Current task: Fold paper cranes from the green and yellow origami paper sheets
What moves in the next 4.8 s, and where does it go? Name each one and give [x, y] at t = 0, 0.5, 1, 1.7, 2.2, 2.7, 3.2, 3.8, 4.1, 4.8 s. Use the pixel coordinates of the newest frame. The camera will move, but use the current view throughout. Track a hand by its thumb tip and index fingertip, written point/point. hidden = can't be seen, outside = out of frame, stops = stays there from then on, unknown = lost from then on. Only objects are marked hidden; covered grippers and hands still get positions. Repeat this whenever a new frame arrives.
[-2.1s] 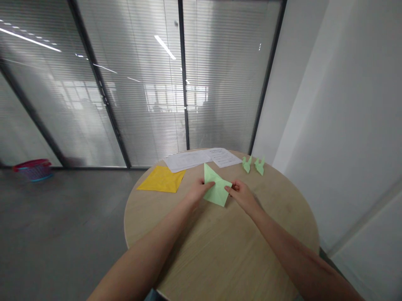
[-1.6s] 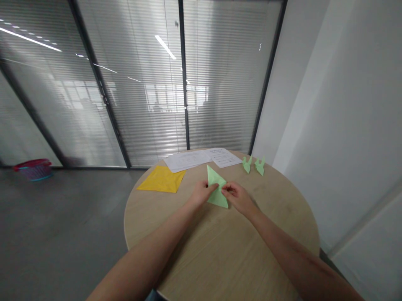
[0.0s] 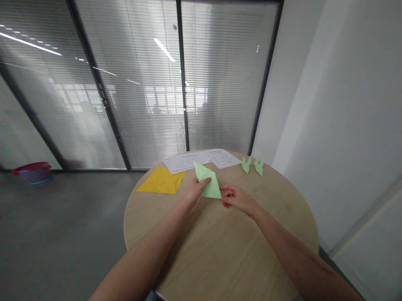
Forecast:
large folded green origami paper: [209, 181] [216, 191] [217, 192] [216, 196] [218, 196] [225, 186] [226, 188] [223, 190] [222, 189] [234, 179]
left hand: [211, 179]/[211, 179] [218, 188]/[219, 191] [219, 189]/[219, 192] [218, 186]/[218, 192] [213, 181]/[216, 187] [210, 186]/[214, 182] [217, 189]/[220, 186] [220, 187]/[218, 195] [220, 186]/[214, 196] [223, 195]/[220, 204]
right hand: [221, 198]/[218, 190] [223, 189]/[224, 191] [225, 187]/[226, 192] [221, 193]/[219, 194] [221, 192]/[221, 196] [229, 184]/[228, 187] [226, 187]/[225, 190] [224, 189]/[221, 191] [222, 191]/[222, 195] [232, 180]/[232, 185]

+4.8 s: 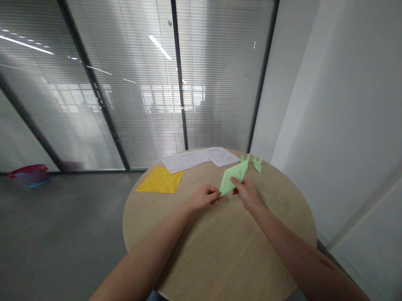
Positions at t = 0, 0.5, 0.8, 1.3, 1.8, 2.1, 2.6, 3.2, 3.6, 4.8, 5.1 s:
large folded green origami paper: [233, 177] [231, 178] [229, 180] [224, 187] [222, 191] [220, 190] [220, 189] [219, 185] stops
left hand: [223, 194]/[219, 202] [222, 193]/[217, 200] [221, 201]/[216, 206] [215, 184]/[217, 176] [217, 189]/[219, 183] [216, 186]/[217, 182] [216, 187]/[218, 186] [217, 185]/[213, 175] [217, 185]/[215, 176] [216, 183]/[214, 188] [214, 182]/[214, 187]
right hand: [231, 178]/[231, 183] [230, 180]/[230, 184] [228, 181]/[229, 186] [223, 187]/[222, 191] [220, 192]/[218, 192] [222, 189]/[223, 175] [224, 188]/[224, 186] [227, 184]/[226, 177] [223, 185]/[219, 186] stops

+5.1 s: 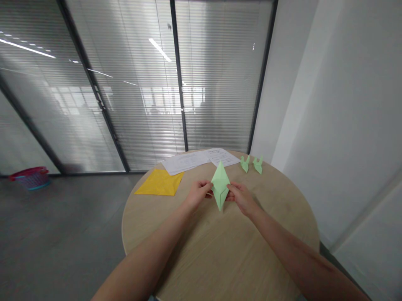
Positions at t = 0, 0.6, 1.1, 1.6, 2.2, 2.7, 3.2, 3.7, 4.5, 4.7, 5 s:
left hand: [214, 184]/[214, 189] [216, 185]/[216, 188] [218, 189]/[219, 191] [219, 188]/[217, 192] [214, 182]/[213, 188] [214, 182]/[213, 182] [214, 185]/[216, 180] [213, 181]/[212, 181] [218, 186]/[216, 180] stops

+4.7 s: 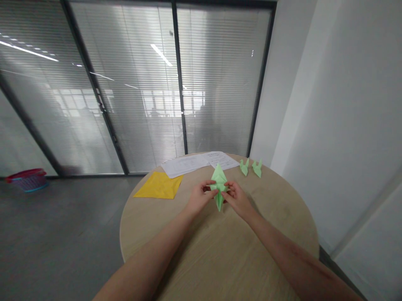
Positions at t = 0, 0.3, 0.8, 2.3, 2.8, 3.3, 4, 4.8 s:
large folded green origami paper: [219, 187] [218, 186] [221, 187] [221, 190] [222, 194] [222, 199] [217, 197] [216, 201]
left hand: [218, 191]/[216, 184] [216, 190]/[215, 183] [214, 194]/[216, 180] [214, 188]/[218, 182] [210, 184]/[221, 185] [214, 185]/[217, 179] [209, 185]/[211, 178] [210, 185]/[211, 179]
right hand: [222, 193]/[225, 187] [222, 194]/[224, 186] [230, 189]/[227, 180] [228, 189]/[228, 185] [225, 188]/[224, 185] [223, 192]/[220, 188] [228, 186]/[217, 185] unknown

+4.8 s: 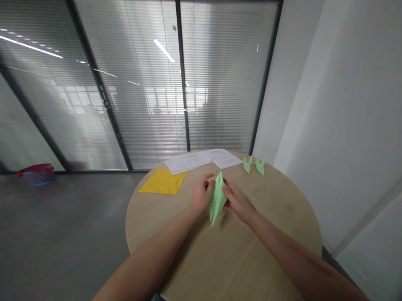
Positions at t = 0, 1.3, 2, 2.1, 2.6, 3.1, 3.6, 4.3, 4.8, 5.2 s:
large folded green origami paper: [218, 197] [213, 204] [213, 209] [213, 209] [222, 189] [222, 190] [222, 193] [228, 195] [234, 192] [227, 197]
left hand: [213, 181]/[214, 176] [211, 177]/[214, 184] [209, 178]/[210, 186] [208, 178]/[209, 186] [216, 182]/[217, 190] [221, 188]/[219, 195] [224, 194]/[220, 200] [228, 205]/[223, 208] [224, 215]/[220, 218] [219, 190]/[219, 195]

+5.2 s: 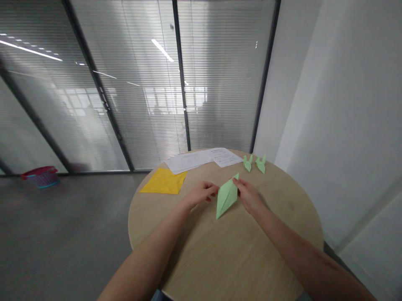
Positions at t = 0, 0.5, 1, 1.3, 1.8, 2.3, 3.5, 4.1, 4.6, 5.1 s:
large folded green origami paper: [227, 196] [227, 203] [227, 207] [229, 209] [229, 209] [219, 189] [217, 188] [221, 191] [219, 197] [214, 193]
left hand: [219, 188]/[219, 194] [225, 194]/[221, 201] [232, 201]/[227, 207] [231, 198]/[229, 205] [233, 204]/[232, 204] [221, 186]/[222, 185] [221, 187]/[219, 184] [222, 186]/[223, 187] [221, 187]/[221, 188] [215, 180]/[215, 184]
right hand: [233, 180]/[230, 184] [232, 181]/[229, 183] [229, 183]/[230, 190] [230, 183]/[229, 190] [231, 182]/[228, 186] [227, 184]/[226, 181] [225, 188]/[226, 187] [223, 190]/[230, 189] [220, 195]/[226, 188] [218, 202]/[215, 196]

